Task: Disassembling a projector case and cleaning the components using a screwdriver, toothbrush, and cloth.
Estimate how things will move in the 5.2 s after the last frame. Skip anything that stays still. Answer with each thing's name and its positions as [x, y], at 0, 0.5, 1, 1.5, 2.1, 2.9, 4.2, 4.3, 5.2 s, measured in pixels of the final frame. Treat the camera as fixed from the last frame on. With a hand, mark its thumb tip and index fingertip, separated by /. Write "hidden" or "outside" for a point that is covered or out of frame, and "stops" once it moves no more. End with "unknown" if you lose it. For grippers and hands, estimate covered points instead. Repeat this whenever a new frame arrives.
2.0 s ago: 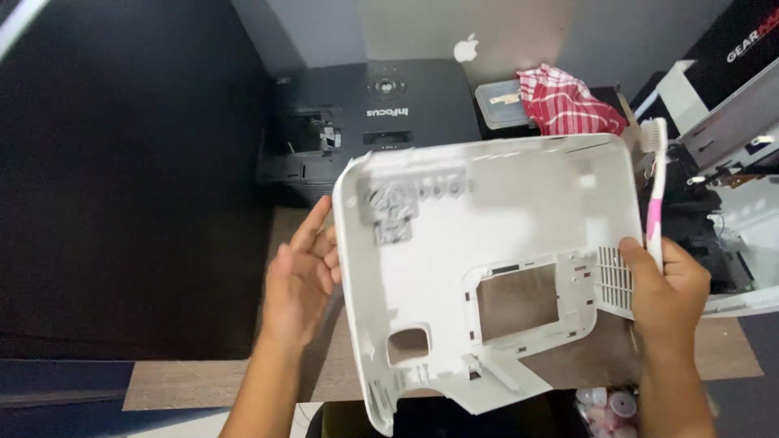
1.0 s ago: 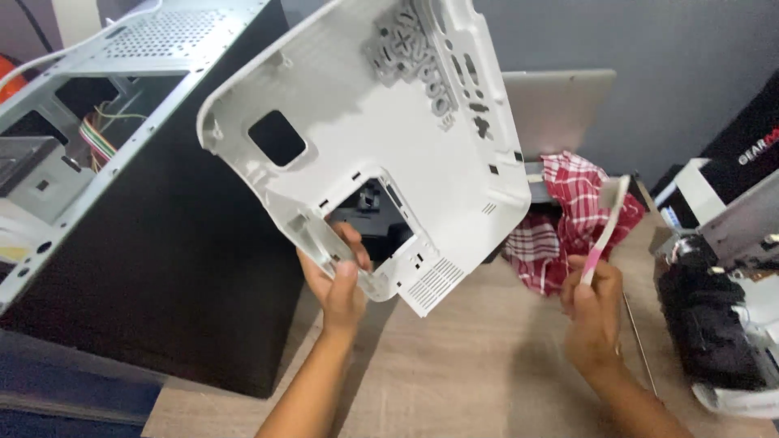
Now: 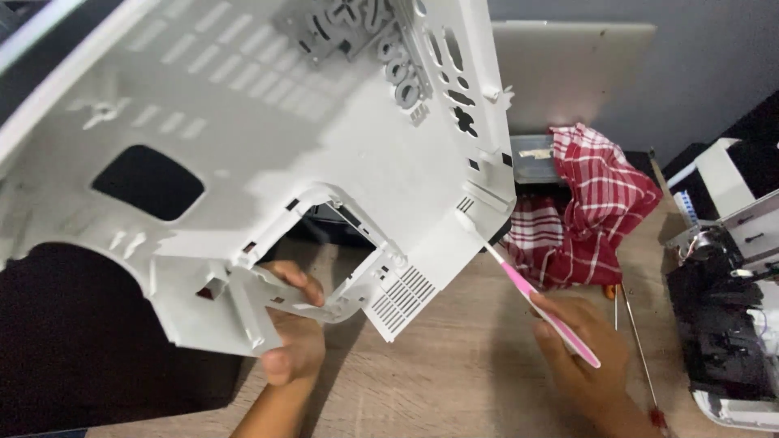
white plastic projector cover: [286, 146] [288, 170] [287, 172] [277, 164] [280, 183] stops
pink and white toothbrush: [526, 288] [520, 276] [528, 248] [506, 236] [457, 288] [463, 291] [534, 259] [527, 269] [461, 285]
left hand: [275, 357]/[282, 272] [291, 376]/[276, 278] [295, 362]/[284, 279] [299, 364]/[277, 280] [295, 370]/[283, 283] [295, 364]/[283, 278] [301, 370]/[285, 284] [297, 365]/[282, 284] [301, 359]/[286, 284]
right hand: [541, 326]/[537, 298] [531, 311]/[531, 290] [571, 291]/[551, 255] [536, 284]/[513, 237] [514, 320]/[479, 272] [536, 337]/[479, 274] [575, 320]/[539, 264] [575, 343]/[532, 273] [510, 324]/[471, 279]

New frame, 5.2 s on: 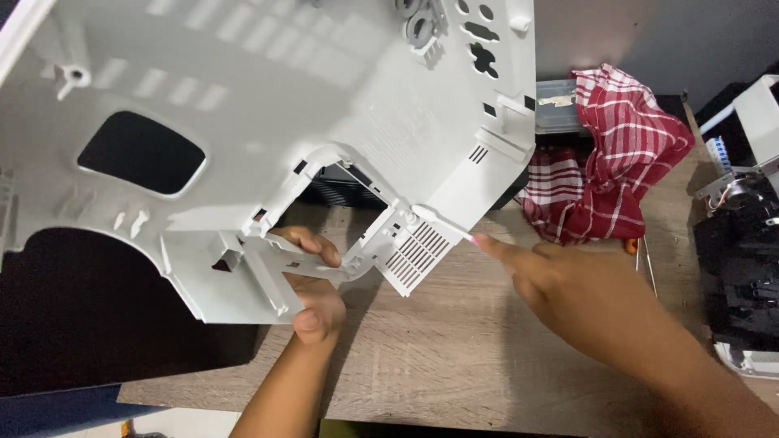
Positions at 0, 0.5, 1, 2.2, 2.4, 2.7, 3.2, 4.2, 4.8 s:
white plastic projector cover: [280, 128] [282, 132] [285, 143] [273, 127] stops
pink and white toothbrush: [472, 238] [452, 277] [455, 262] [451, 291] [537, 199] [488, 221] [483, 257] [445, 284] [562, 205]
right hand: [524, 276]/[483, 231] [517, 305]/[464, 263] [514, 305]/[469, 260] [511, 331]/[472, 277] [576, 243]/[542, 193] [529, 258]/[501, 212] [532, 306]/[497, 253] [510, 322]/[454, 283] [600, 263]/[556, 213]

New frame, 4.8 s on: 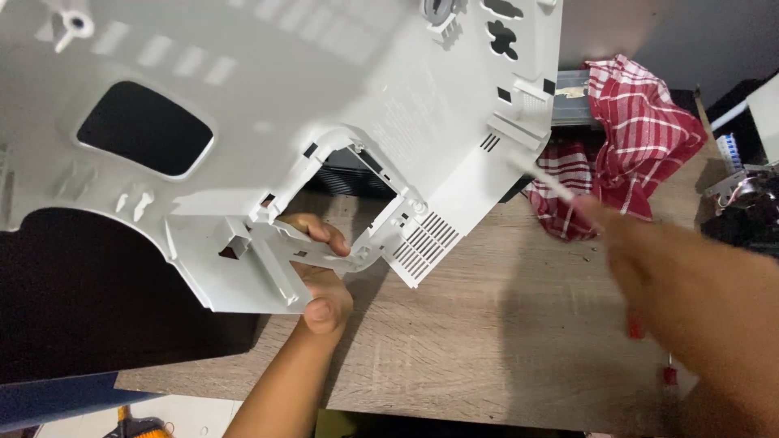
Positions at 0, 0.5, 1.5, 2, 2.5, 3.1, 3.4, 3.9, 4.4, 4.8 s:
white plastic projector cover: [286, 116] [286, 113] [495, 201] [514, 269] [502, 257] [458, 214] [549, 305] [525, 217] [523, 219] [521, 206]
pink and white toothbrush: [575, 201] [519, 270] [675, 200] [617, 301] [557, 341] [515, 315] [490, 321] [495, 293] [482, 308] [465, 319]
left hand: [319, 309]/[305, 228] [321, 308]/[300, 229] [444, 217]/[388, 179] [516, 324]/[428, 260] [557, 291]/[449, 219] [354, 343]/[300, 275] [369, 332]/[348, 280] [373, 333]/[358, 255] [368, 338]/[364, 277] [367, 333]/[359, 273]
right hand: [613, 260]/[567, 208] [574, 297]/[549, 259] [741, 241]/[682, 189] [704, 341]/[628, 294] [606, 380]/[563, 334] [539, 345]/[519, 305] [518, 344]/[498, 310] [520, 318]/[499, 280] [509, 337]/[485, 295] [492, 349]/[467, 309]

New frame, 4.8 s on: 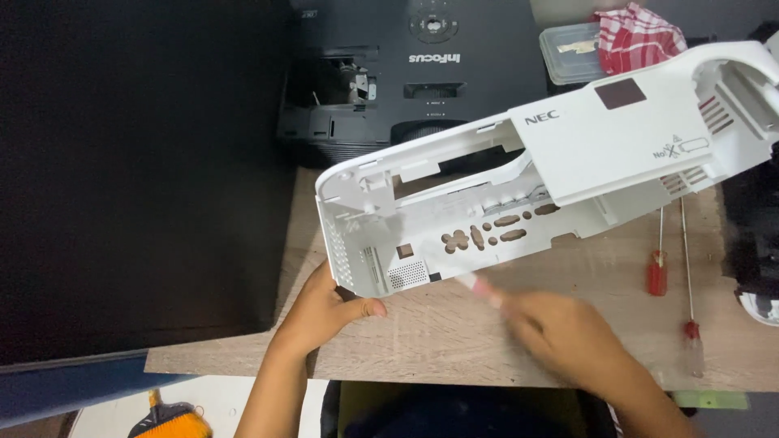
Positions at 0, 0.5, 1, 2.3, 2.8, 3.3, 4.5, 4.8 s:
white plastic projector cover: [536, 170] [540, 176] [539, 173] [540, 170] [536, 170] [520, 187] [478, 193] [483, 187]
pink and white toothbrush: [482, 288] [480, 294] [470, 302] [444, 287] [445, 273] [588, 275] [604, 276] [614, 267]
left hand: [386, 308]/[373, 249] [388, 308]/[373, 245] [388, 307]/[376, 251] [387, 307]/[371, 242] [386, 303]/[373, 247] [386, 303]/[369, 254] [377, 302]/[350, 252] [380, 301]/[353, 255]
right hand: [511, 316]/[483, 279] [512, 321]/[498, 311] [508, 324]/[483, 295] [485, 315]/[449, 276] [479, 313]/[444, 277] [617, 323]/[589, 279] [631, 305]/[607, 273] [631, 300]/[608, 263]

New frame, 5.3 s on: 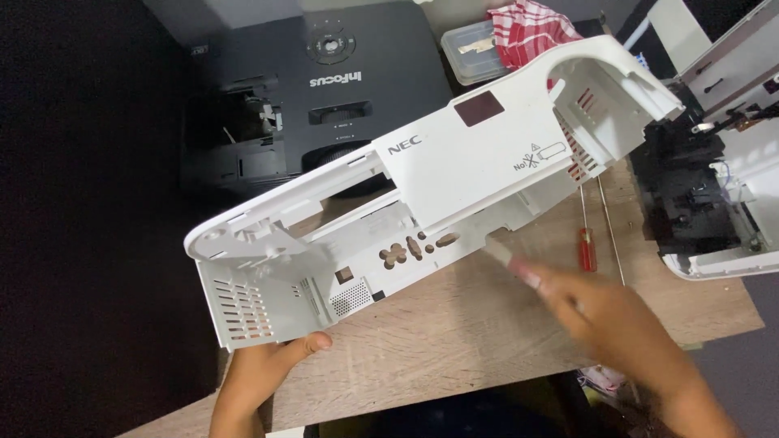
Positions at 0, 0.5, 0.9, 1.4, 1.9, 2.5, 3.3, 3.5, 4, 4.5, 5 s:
white plastic projector cover: [420, 195] [427, 193] [427, 194] [428, 189] [430, 187] [427, 190] [372, 237] [400, 230] [390, 215] [347, 164] [359, 149]
pink and white toothbrush: [521, 266] [505, 289] [536, 257] [536, 264] [531, 265] [537, 271] [519, 316] [522, 318] [524, 321] [519, 316] [500, 309]
left hand: [327, 339]/[304, 291] [329, 337]/[309, 293] [330, 338]/[303, 284] [327, 337]/[304, 287] [328, 336]/[303, 284] [329, 335]/[317, 304] [221, 393]/[149, 251] [312, 316]/[243, 197] [285, 280]/[193, 106] [330, 342]/[226, 242] [334, 332]/[289, 250]
right hand: [546, 290]/[517, 255] [540, 304]/[512, 277] [554, 292]/[527, 258] [567, 296]/[540, 264] [566, 302]/[537, 267] [557, 302]/[535, 272] [544, 339]/[523, 311] [547, 341]/[525, 313] [546, 341]/[523, 313] [540, 335]/[520, 308] [520, 331]/[500, 303]

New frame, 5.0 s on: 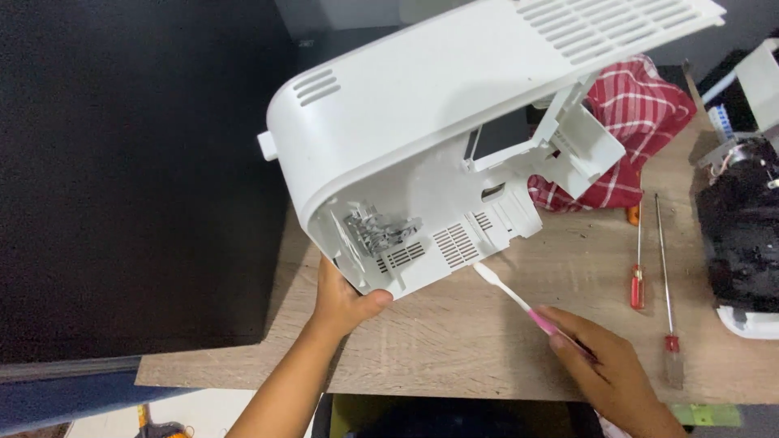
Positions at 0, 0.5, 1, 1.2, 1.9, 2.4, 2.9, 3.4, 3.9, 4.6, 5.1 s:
white plastic projector cover: [438, 140] [437, 144] [431, 147] [430, 148] [427, 148] [422, 152] [410, 162] [414, 159] [417, 160] [427, 149] [427, 154]
pink and white toothbrush: [537, 318] [467, 325] [500, 291] [514, 290] [534, 251] [566, 265] [552, 242] [531, 259] [499, 271] [509, 270] [521, 271]
left hand: [387, 295]/[357, 220] [387, 290]/[366, 234] [387, 291]/[366, 231] [386, 293]/[365, 230] [386, 290]/[361, 238] [387, 294]/[346, 239] [387, 293]/[345, 238] [390, 297]/[337, 234] [392, 292]/[349, 235] [400, 293]/[364, 252] [402, 295]/[362, 236]
right hand: [554, 342]/[538, 312] [499, 358]/[475, 319] [530, 340]/[506, 298] [537, 337]/[524, 298] [561, 293]/[545, 252] [591, 300]/[570, 261] [578, 283]/[559, 247] [551, 294]/[536, 262] [525, 308]/[512, 276] [539, 323]/[521, 273] [552, 311]/[532, 270]

